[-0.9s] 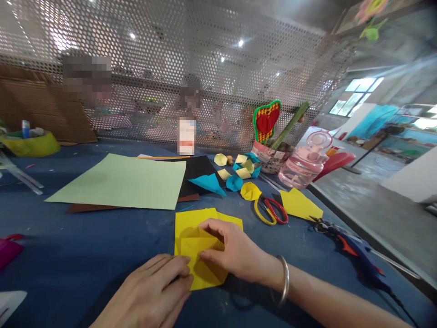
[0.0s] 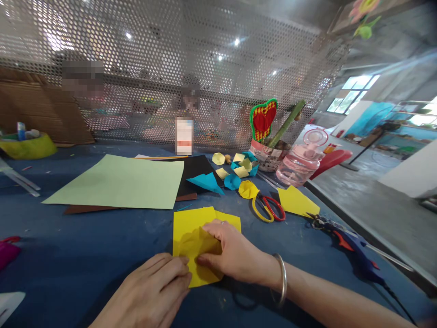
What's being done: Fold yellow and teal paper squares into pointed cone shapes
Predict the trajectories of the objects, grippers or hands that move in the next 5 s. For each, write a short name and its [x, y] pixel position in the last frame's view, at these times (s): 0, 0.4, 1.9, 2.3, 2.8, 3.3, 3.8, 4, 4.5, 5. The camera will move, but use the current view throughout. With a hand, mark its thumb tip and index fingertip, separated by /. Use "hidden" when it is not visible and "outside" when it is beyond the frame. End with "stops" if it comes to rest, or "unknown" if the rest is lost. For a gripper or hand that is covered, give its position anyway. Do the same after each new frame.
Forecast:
creased yellow paper square: [198, 257] [198, 257] [202, 274] [202, 285] [201, 276] [202, 269] [203, 267] [203, 267] [203, 267] [205, 280]
left hand: [184, 274]/[193, 286] [178, 274]/[188, 277] [176, 271]/[199, 278] [179, 277]/[200, 285] [184, 259]/[197, 276] [188, 252]/[195, 263] [190, 252]/[191, 267] [190, 251]/[187, 267] [189, 253]/[188, 267] [187, 257]/[197, 274]
right hand: [199, 261]/[201, 253] [200, 260]/[203, 254] [217, 262]/[203, 266] [217, 270]/[205, 282] [214, 264]/[205, 276] [208, 257]/[205, 260] [208, 252]/[209, 253] [209, 250]/[218, 255] [213, 252]/[209, 250] [210, 270]/[208, 270]

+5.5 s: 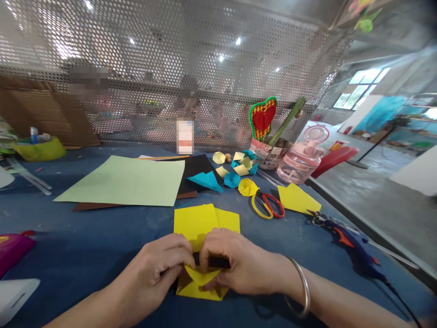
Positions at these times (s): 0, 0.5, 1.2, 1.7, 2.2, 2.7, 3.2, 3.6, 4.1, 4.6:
creased yellow paper square: [201, 282] [198, 296] [202, 299] [198, 299] [198, 276] [201, 266] [203, 269] [202, 271] stops
left hand: [182, 257]/[196, 274] [181, 278]/[198, 299] [195, 275]/[195, 292] [191, 270]/[197, 300] [191, 249]/[193, 266] [198, 257]/[200, 255] [197, 256]/[204, 246] [198, 257]/[200, 252] [197, 250]/[198, 247] [196, 252]/[196, 250]
right hand: [201, 296]/[206, 275] [207, 323]/[207, 296] [212, 314]/[210, 311] [214, 307]/[205, 312] [207, 295]/[204, 275] [201, 258]/[205, 259] [207, 251]/[191, 239] [206, 252]/[188, 243] [205, 247]/[191, 238] [198, 258]/[188, 241]

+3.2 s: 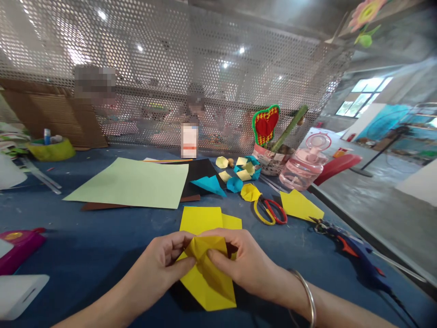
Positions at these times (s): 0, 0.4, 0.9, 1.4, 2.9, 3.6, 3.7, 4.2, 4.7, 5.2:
creased yellow paper square: [207, 272] [206, 273] [204, 270] [203, 273] [201, 280] [203, 279] [204, 279] [202, 264] [204, 259] [203, 256]
left hand: [201, 258]/[208, 249] [202, 259]/[204, 255] [201, 252]/[202, 250] [200, 255]/[200, 252] [204, 258]/[204, 265] [201, 252]/[210, 259] [201, 252]/[210, 257] [199, 244]/[204, 254] [202, 252]/[199, 251] [201, 249]/[195, 261]
right hand: [210, 254]/[196, 242] [210, 254]/[193, 245] [209, 250]/[196, 240] [202, 260]/[192, 243] [205, 255]/[190, 263] [210, 260]/[194, 267] [209, 263]/[196, 269] [213, 250]/[204, 227] [206, 240]/[207, 240] [202, 264]/[195, 252]

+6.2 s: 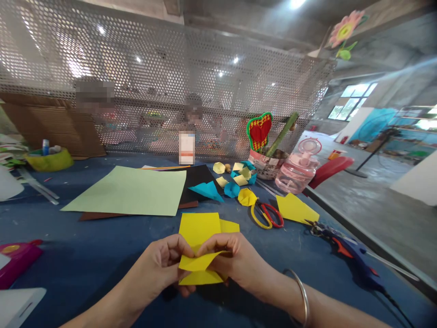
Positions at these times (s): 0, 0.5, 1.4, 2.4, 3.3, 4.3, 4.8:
creased yellow paper square: [201, 269] [195, 261] [194, 262] [197, 257] [195, 262] [197, 236] [194, 226]
left hand: [200, 267]/[191, 257] [192, 259]/[191, 259] [192, 254]/[201, 250] [195, 259]/[192, 246] [185, 263]/[188, 276] [179, 229]/[177, 237] [184, 228]/[175, 237]
right hand: [206, 262]/[196, 259] [195, 276]/[186, 261] [202, 260]/[181, 251] [205, 251]/[193, 247] [203, 267]/[206, 270] [206, 231]/[210, 216] [192, 226]/[190, 223]

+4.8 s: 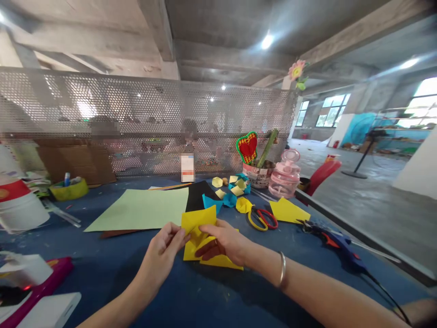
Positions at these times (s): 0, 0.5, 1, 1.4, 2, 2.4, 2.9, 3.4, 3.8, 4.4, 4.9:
left hand: [192, 227]/[185, 238] [192, 228]/[191, 220] [194, 235]/[195, 227] [187, 228]/[192, 225] [191, 231]/[195, 231] [195, 249]/[200, 230] [200, 249]/[202, 224] [200, 249]/[202, 225] [198, 249]/[199, 226] [192, 241]/[191, 225] [193, 240]/[189, 223]
right hand: [198, 228]/[196, 228] [205, 233]/[208, 233] [208, 237]/[212, 237] [209, 232]/[211, 230] [211, 232]/[210, 231] [211, 231]/[210, 229] [212, 226]/[211, 222] [214, 224]/[211, 223] [214, 225]/[211, 225] [212, 228]/[209, 225] [213, 227]/[212, 217]

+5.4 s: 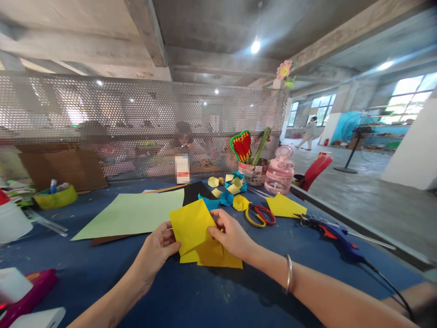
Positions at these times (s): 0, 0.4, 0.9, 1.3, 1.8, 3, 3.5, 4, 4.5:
creased yellow paper square: [192, 226] [192, 226] [190, 232] [189, 250] [187, 244] [195, 236] [202, 244] stops
creased teal paper square: [210, 203] [210, 203] [210, 203] [210, 203] [210, 203] [201, 196] [175, 223] [178, 228] [178, 228]
left hand: [188, 240]/[184, 224] [188, 240]/[184, 225] [184, 233]/[180, 222] [184, 237]/[177, 224] [181, 234]/[176, 222] [177, 230]/[174, 223] [180, 221]/[179, 211] [181, 229]/[182, 219] [183, 234]/[182, 220]
right hand: [209, 228]/[207, 217] [209, 229]/[207, 218] [208, 232]/[204, 221] [205, 235]/[197, 232] [207, 232]/[202, 234] [213, 200]/[208, 195] [205, 226]/[192, 220] [208, 224]/[198, 219] [208, 225]/[199, 220]

